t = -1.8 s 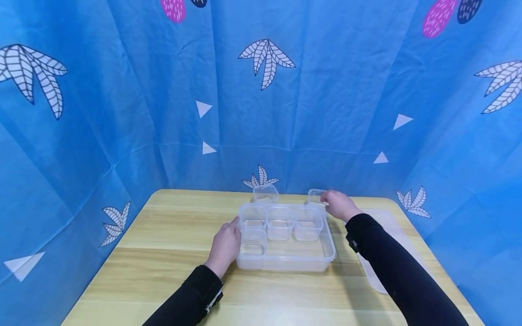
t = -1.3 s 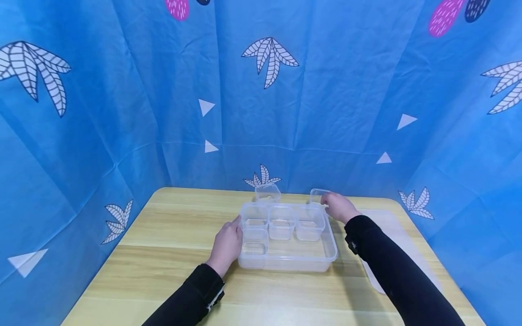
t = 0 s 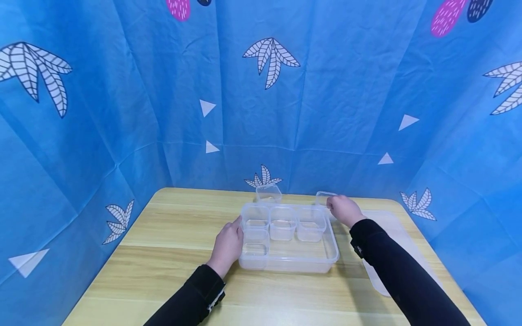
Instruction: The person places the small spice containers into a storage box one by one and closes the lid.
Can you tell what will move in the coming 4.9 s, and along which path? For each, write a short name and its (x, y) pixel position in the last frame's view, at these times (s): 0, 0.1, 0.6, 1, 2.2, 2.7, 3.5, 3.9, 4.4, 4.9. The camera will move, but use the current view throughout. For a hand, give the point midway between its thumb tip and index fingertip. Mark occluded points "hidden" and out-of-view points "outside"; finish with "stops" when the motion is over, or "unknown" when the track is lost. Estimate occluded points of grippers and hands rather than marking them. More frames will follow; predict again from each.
small clear plastic spice container: (325, 201) (326, 201) (328, 200) (330, 197) (334, 190) (328, 194) (321, 197) (316, 202) (311, 206) (303, 212)
right hand: (328, 207) (329, 206) (333, 205) (329, 203) (334, 198) (329, 200) (322, 206) (318, 210) (313, 215) (307, 222)

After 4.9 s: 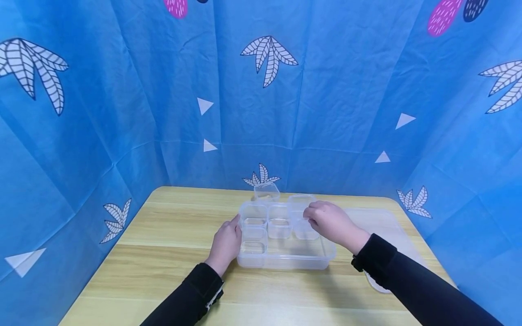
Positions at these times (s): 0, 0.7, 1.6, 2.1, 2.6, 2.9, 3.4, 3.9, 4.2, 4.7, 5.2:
small clear plastic spice container: (301, 210) (289, 220) (283, 227) (282, 231) (282, 234) (280, 237) (280, 240) stops
right hand: (305, 220) (294, 228) (289, 236) (291, 240) (288, 244) (289, 245) (288, 247) (288, 249) (286, 250) (282, 253) (282, 255)

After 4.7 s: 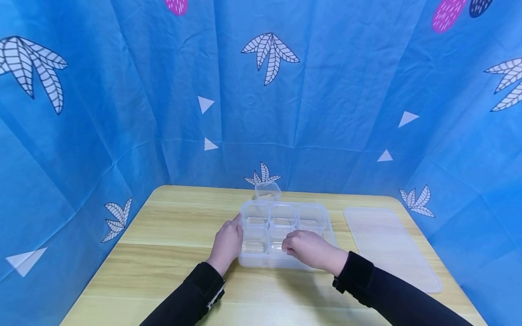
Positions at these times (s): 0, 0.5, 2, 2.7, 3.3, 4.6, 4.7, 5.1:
right hand: (284, 253) (283, 255) (280, 254) (281, 244) (278, 227) (272, 192) stops

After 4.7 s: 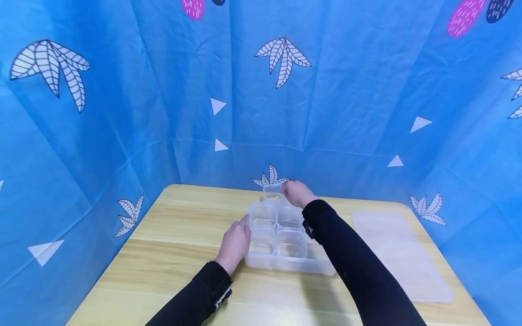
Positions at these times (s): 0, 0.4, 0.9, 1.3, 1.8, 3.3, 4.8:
small clear plastic spice container: (275, 194) (275, 194) (275, 194) (274, 195) (274, 195) (283, 190) (303, 191)
right hand: (281, 195) (277, 196) (275, 198) (272, 201) (274, 198) (276, 190) (297, 196)

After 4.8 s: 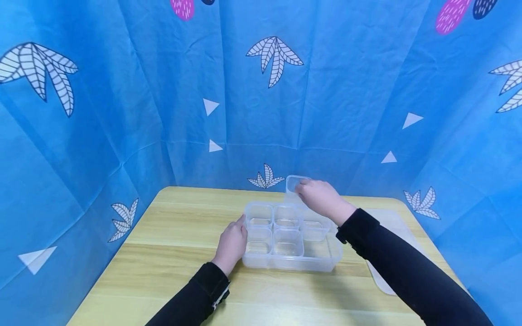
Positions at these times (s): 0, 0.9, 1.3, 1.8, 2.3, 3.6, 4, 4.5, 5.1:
small clear plastic spice container: (298, 190) (312, 207) (316, 216) (317, 227) (317, 235) (316, 243) stops
right hand: (292, 195) (310, 216) (314, 227) (319, 237) (319, 244) (316, 255) (318, 256) (317, 256) (314, 259)

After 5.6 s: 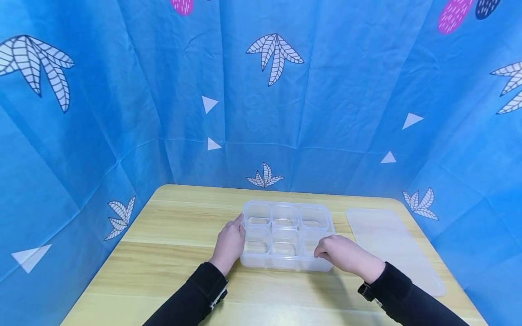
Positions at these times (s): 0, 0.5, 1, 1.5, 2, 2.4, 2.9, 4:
right hand: (311, 259) (312, 258) (317, 245) (326, 228) (330, 229) (333, 230) (346, 230) (387, 237)

